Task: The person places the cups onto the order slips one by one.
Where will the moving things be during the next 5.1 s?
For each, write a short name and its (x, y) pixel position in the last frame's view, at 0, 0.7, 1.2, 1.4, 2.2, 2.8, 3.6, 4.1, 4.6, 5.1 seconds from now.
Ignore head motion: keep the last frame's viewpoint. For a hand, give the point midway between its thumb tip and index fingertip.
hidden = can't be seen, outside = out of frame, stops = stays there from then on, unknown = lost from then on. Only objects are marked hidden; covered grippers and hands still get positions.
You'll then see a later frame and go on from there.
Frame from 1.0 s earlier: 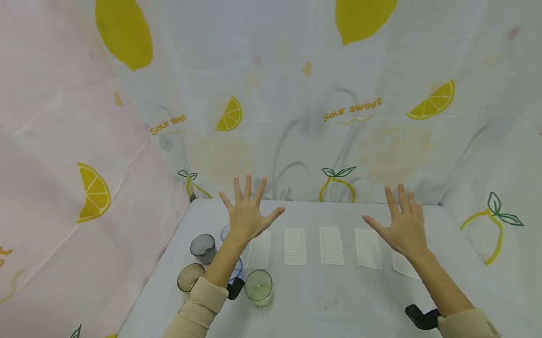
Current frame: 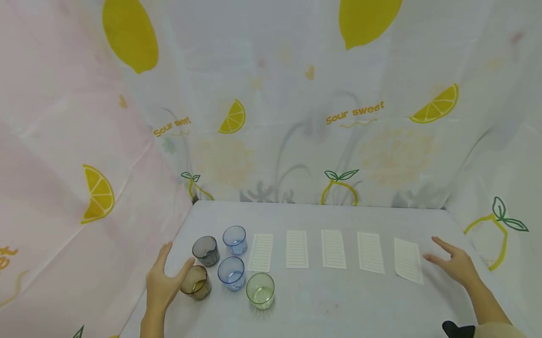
amber glass cup: (196, 284) (196, 284) (197, 281) (196, 282) (196, 282) (195, 280) (197, 264) (206, 261) (222, 247) (242, 235)
left hand: (177, 250) (182, 281) (185, 285) (187, 286) (187, 283) (185, 281) (188, 266) (197, 262) (214, 248) (233, 236)
right hand: (427, 246) (418, 262) (417, 265) (417, 267) (418, 267) (417, 267) stops

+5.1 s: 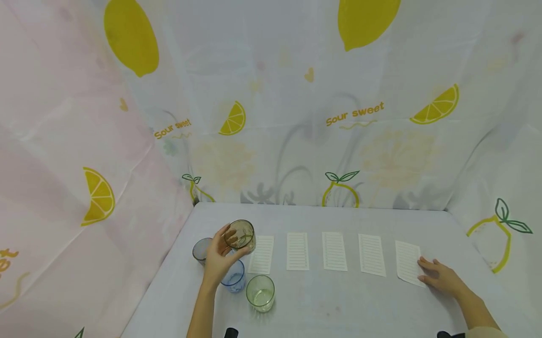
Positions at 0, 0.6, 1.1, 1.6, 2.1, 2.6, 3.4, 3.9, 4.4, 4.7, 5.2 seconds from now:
amber glass cup: (240, 237) (261, 228) (278, 227) (296, 226) (313, 226) (328, 229) (361, 236) (376, 242) (387, 245) (397, 250) (406, 255)
left hand: (233, 237) (254, 228) (271, 228) (289, 227) (307, 225) (323, 227) (356, 235) (373, 241) (385, 244) (394, 250) (403, 254)

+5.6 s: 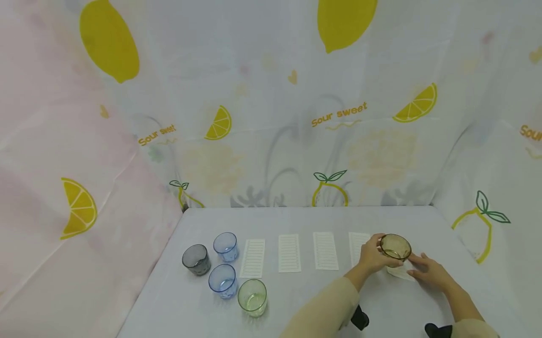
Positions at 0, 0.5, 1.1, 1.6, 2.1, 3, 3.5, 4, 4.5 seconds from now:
amber glass cup: (394, 250) (401, 254) stops
left hand: (392, 250) (397, 256) (398, 257) (398, 254) (388, 255) (341, 240) (279, 233) (235, 248) (216, 265)
right hand: (406, 265) (408, 266) (407, 267) (407, 266) (407, 266) (408, 266) (416, 266) (422, 247) (394, 239)

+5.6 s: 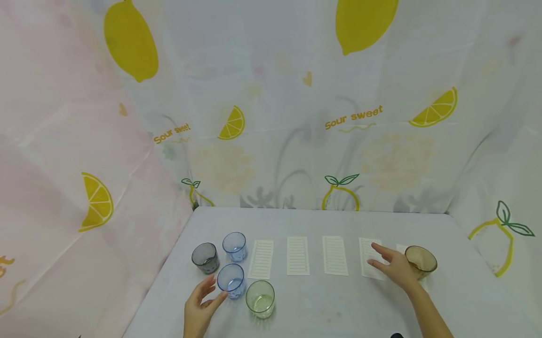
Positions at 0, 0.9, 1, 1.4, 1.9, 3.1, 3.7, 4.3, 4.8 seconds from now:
left hand: (215, 285) (218, 294) (218, 295) (221, 295) (221, 295) (219, 293) (220, 292) stops
right hand: (367, 253) (373, 261) (373, 262) (370, 266) stops

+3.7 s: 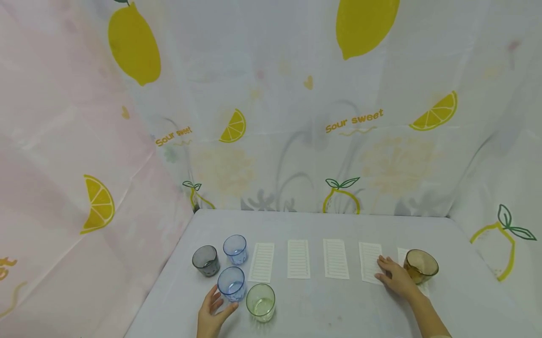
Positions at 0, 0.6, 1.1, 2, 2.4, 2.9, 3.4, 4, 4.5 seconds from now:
blue glass cup: (232, 284) (232, 284) (232, 284) (232, 283) (231, 283) (230, 281) (233, 274) (243, 264) (251, 256)
left hand: (221, 295) (223, 293) (223, 292) (224, 287) (224, 287) (223, 283) (226, 277) (236, 267) (245, 259)

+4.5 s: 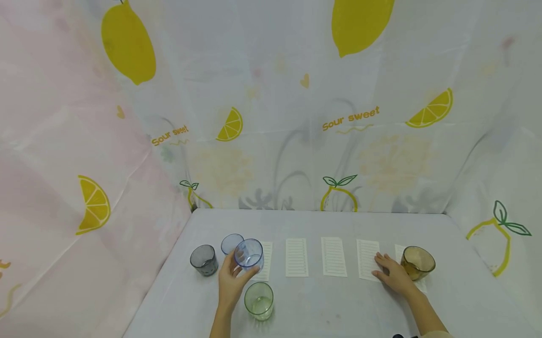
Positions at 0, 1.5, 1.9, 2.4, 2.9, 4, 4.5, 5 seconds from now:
blue glass cup: (249, 255) (284, 250) (295, 251) (307, 250) (319, 250) (348, 247) (357, 250) (367, 253)
left hand: (243, 258) (278, 252) (290, 253) (302, 252) (314, 252) (344, 247) (354, 251) (364, 255)

